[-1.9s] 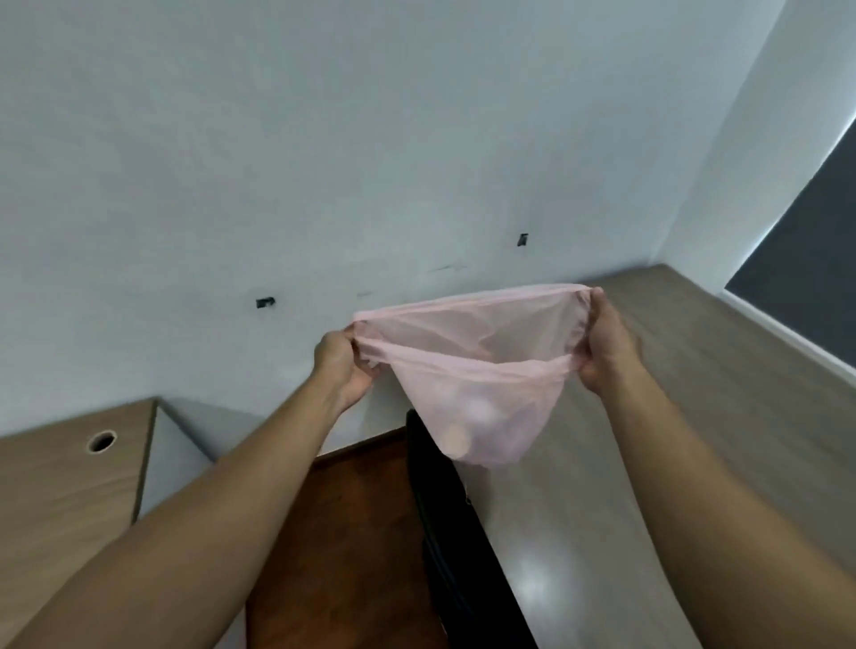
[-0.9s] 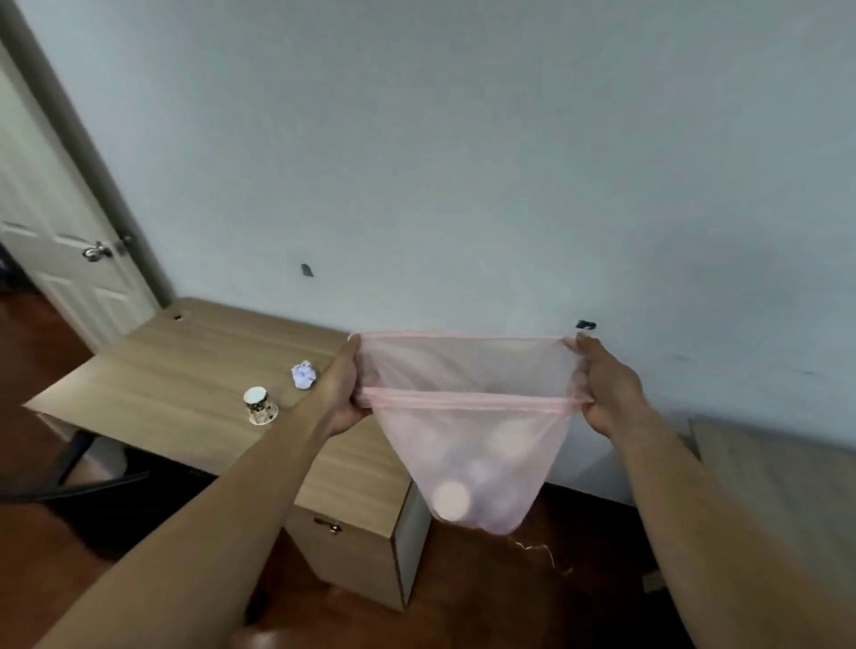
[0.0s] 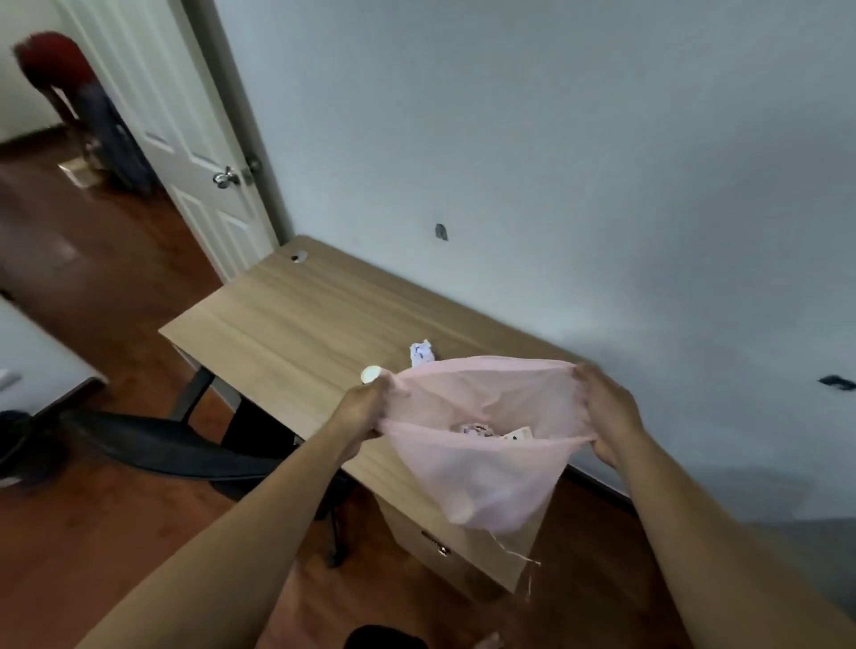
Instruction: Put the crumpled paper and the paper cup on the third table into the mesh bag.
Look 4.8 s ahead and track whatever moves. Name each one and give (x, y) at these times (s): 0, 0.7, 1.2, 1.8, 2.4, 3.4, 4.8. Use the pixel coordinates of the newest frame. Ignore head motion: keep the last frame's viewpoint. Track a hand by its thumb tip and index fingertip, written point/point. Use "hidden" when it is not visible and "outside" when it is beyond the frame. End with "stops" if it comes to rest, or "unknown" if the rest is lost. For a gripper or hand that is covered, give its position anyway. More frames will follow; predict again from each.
pink mesh bag: (484, 442) (446, 427) (431, 425) (427, 410) (422, 407) (424, 410) (409, 362)
patterned paper cup: (372, 377) (372, 377) (379, 381) (441, 374) (417, 411) (417, 411) (372, 361)
left hand: (397, 377)/(408, 393) (361, 367)/(364, 384) (381, 384)/(376, 367) (426, 362)/(423, 366) (416, 374)/(413, 383) (421, 357)/(419, 352) (341, 370)/(338, 367)
right hand: (575, 366)/(568, 377) (502, 339)/(499, 349) (475, 331)/(471, 337) (467, 308)/(463, 317) (467, 313)/(462, 324) (481, 331)/(474, 337) (438, 258)/(433, 270)

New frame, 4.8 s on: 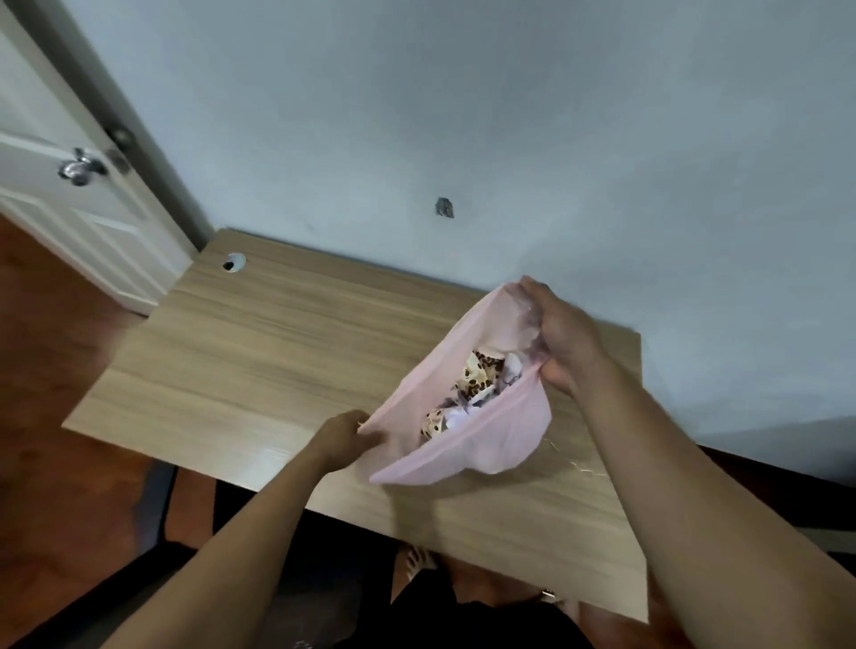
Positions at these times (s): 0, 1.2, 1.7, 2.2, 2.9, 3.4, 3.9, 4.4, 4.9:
pink mesh bag: (465, 399) (368, 380) (368, 380) (368, 380) (368, 380) (368, 380) (368, 380) (368, 385) (331, 400)
black office chair: (274, 575) (274, 575) (260, 556) (234, 585) outside outside outside stops
left hand: (385, 438)/(376, 431) (225, 434)/(237, 440) (249, 605)/(234, 634) outside outside outside (17, 613)/(48, 612) (268, 411)/(284, 443) (198, 435)/(229, 432)
right hand: (519, 278)/(506, 291) (488, 392)/(475, 404) (412, 551)/(402, 559) outside outside outside (211, 521)/(196, 527) (343, 360)/(351, 327) (313, 336)/(332, 356)

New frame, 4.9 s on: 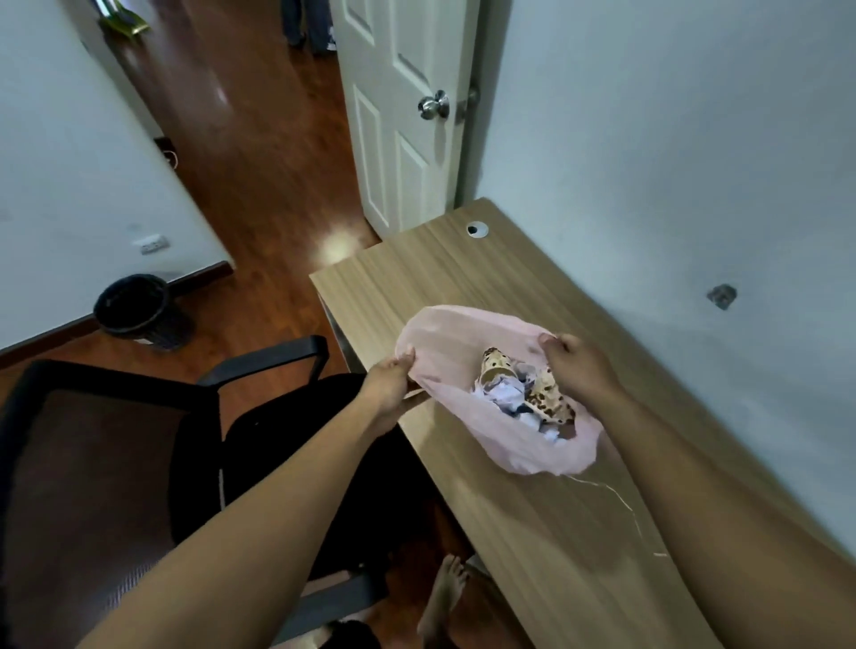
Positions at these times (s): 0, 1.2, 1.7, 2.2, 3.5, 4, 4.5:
pink mesh bag: (498, 391) (385, 486) (383, 467) (380, 467) (376, 457) (383, 455) (382, 452)
patterned paper cup: (314, 464) (314, 464) (314, 464) (326, 464) (354, 477) stops
crumpled white paper: (294, 490) (294, 490) (294, 490) (294, 490) (273, 512) (360, 437) (399, 448)
left hand: (412, 350)/(430, 362) (306, 493)/(308, 516) (292, 486)/(309, 488) (322, 468)/(322, 485) (290, 514)/(263, 512) (348, 435)/(351, 423) (358, 441)/(354, 435)
right hand: (543, 336)/(544, 362) (429, 439)/(425, 451) (412, 393)/(415, 375) stops

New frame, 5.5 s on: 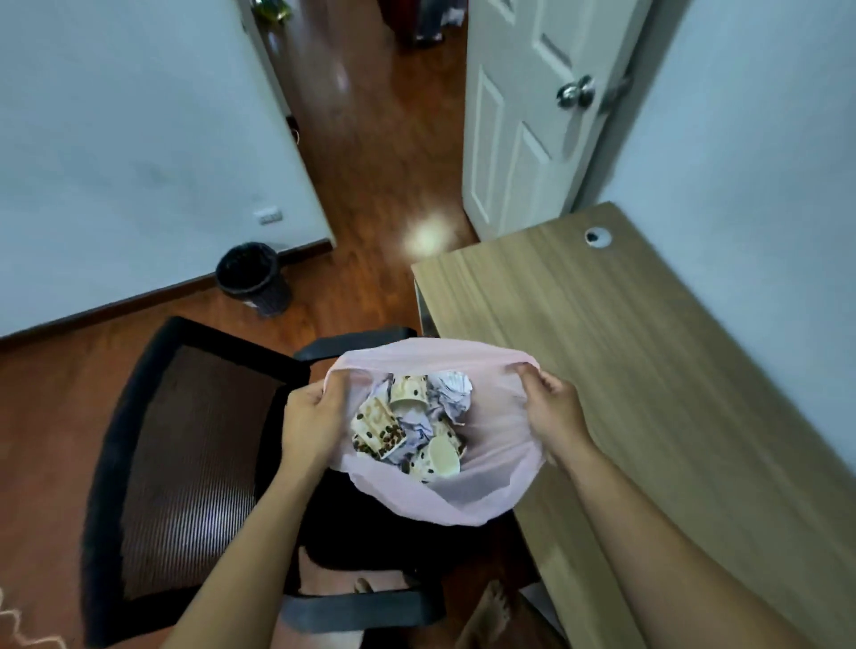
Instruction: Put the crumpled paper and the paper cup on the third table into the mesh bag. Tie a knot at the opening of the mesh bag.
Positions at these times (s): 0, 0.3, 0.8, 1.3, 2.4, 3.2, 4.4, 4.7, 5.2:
pink mesh bag: (439, 428) (533, 384) (640, 434) (630, 428) (613, 431) (613, 431) (628, 406) (633, 424) (579, 369)
black office chair: (247, 482) (247, 482) (247, 482) (247, 482) (255, 473) (363, 433) (413, 368) stops
crumpled white paper: (451, 395) (547, 351) (655, 392) (643, 375) (643, 375) (643, 375) hidden hidden hidden
left hand: (354, 376)/(347, 414) (448, 308)/(423, 356) (533, 375)/(546, 368) (384, 345)/(400, 344) (122, 426)/(179, 386) (298, 421)/(339, 373) (630, 325)/(596, 308) (608, 321)/(610, 319) (592, 214)/(575, 225)
right hand: (521, 370)/(504, 378) (665, 314)/(637, 336) (765, 419)/(739, 418) (642, 433)/(704, 410) (60, 516)/(163, 525) (315, 503)/(366, 494) (663, 430)/(615, 460) (627, 477)/(616, 491) (642, 525)/(629, 527)

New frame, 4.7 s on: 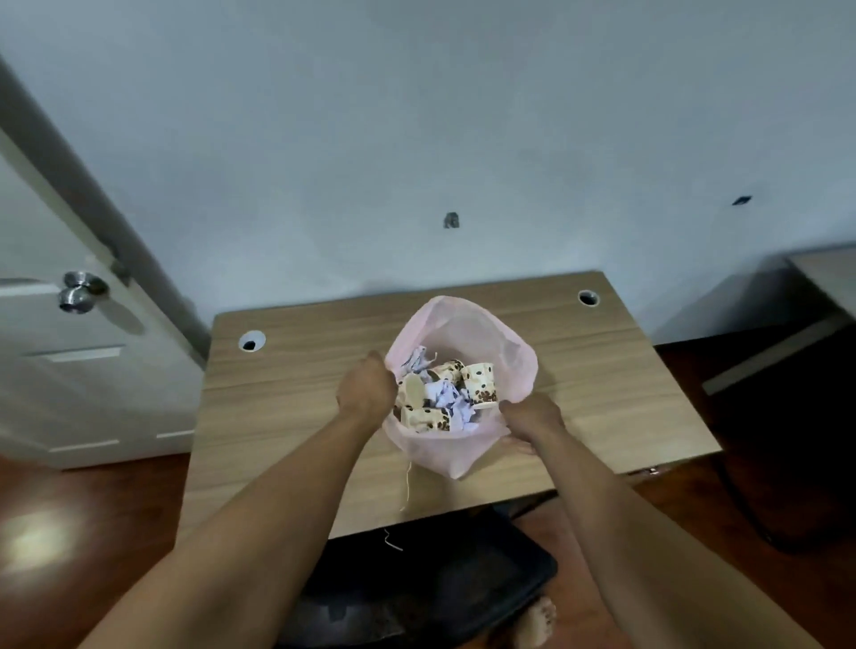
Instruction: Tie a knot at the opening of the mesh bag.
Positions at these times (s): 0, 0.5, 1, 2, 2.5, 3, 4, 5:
pink mesh bag: (457, 385) (407, 407) (391, 413) (405, 394) (421, 378) (398, 409) (437, 424) (422, 416)
left hand: (384, 371)/(378, 368) (283, 342)/(278, 359) (249, 346)/(267, 350) (271, 361)/(283, 356) (269, 331)/(290, 339) (336, 276)/(357, 300) (460, 360)/(425, 382) (386, 301)/(413, 318)
right hand: (503, 406)/(508, 416) (534, 409)/(531, 417) (476, 374)/(491, 384) (513, 345)/(504, 346) (537, 300)/(530, 303) (466, 285)/(470, 307) (448, 311)/(439, 315) (412, 324)/(412, 318)

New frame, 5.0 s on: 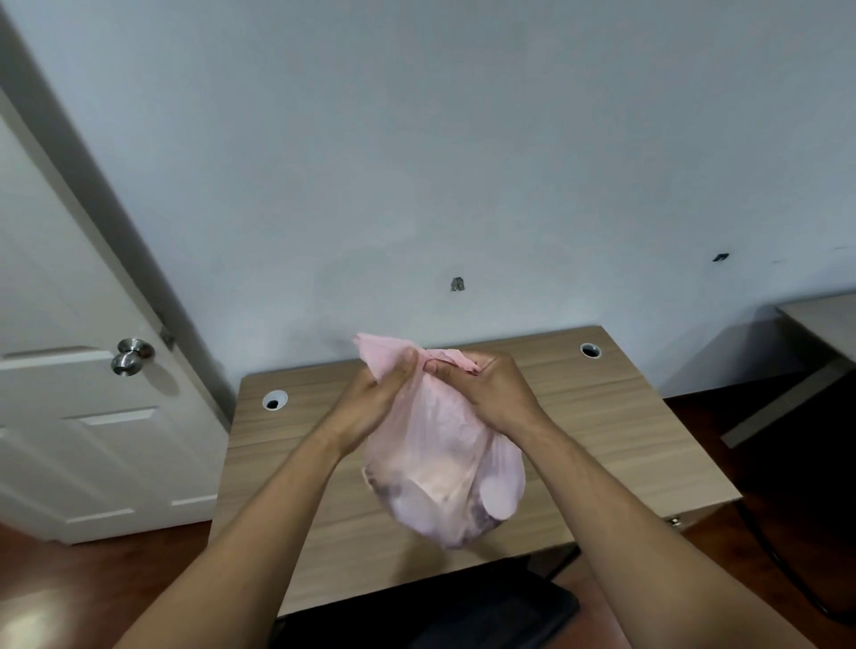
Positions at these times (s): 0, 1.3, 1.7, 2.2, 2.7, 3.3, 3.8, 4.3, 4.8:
pink mesh bag: (441, 452) (433, 474) (417, 481) (405, 477) (416, 500) (425, 504) (419, 501) (410, 472) (426, 487)
left hand: (408, 346)/(431, 362) (409, 346)/(428, 348) (400, 347)/(432, 361) (412, 370)/(428, 342) (415, 373)/(429, 380) (388, 435)/(397, 454) (368, 432)/(367, 458) (421, 408)/(413, 416) (422, 398)/(432, 399)
right hand: (430, 366)/(430, 362) (418, 373)/(413, 379) (413, 370)/(426, 373) (417, 396)/(428, 395) (411, 437)/(412, 435) (445, 435)/(449, 465) (457, 426)/(462, 449) (434, 380)/(437, 408) (422, 422)/(415, 420)

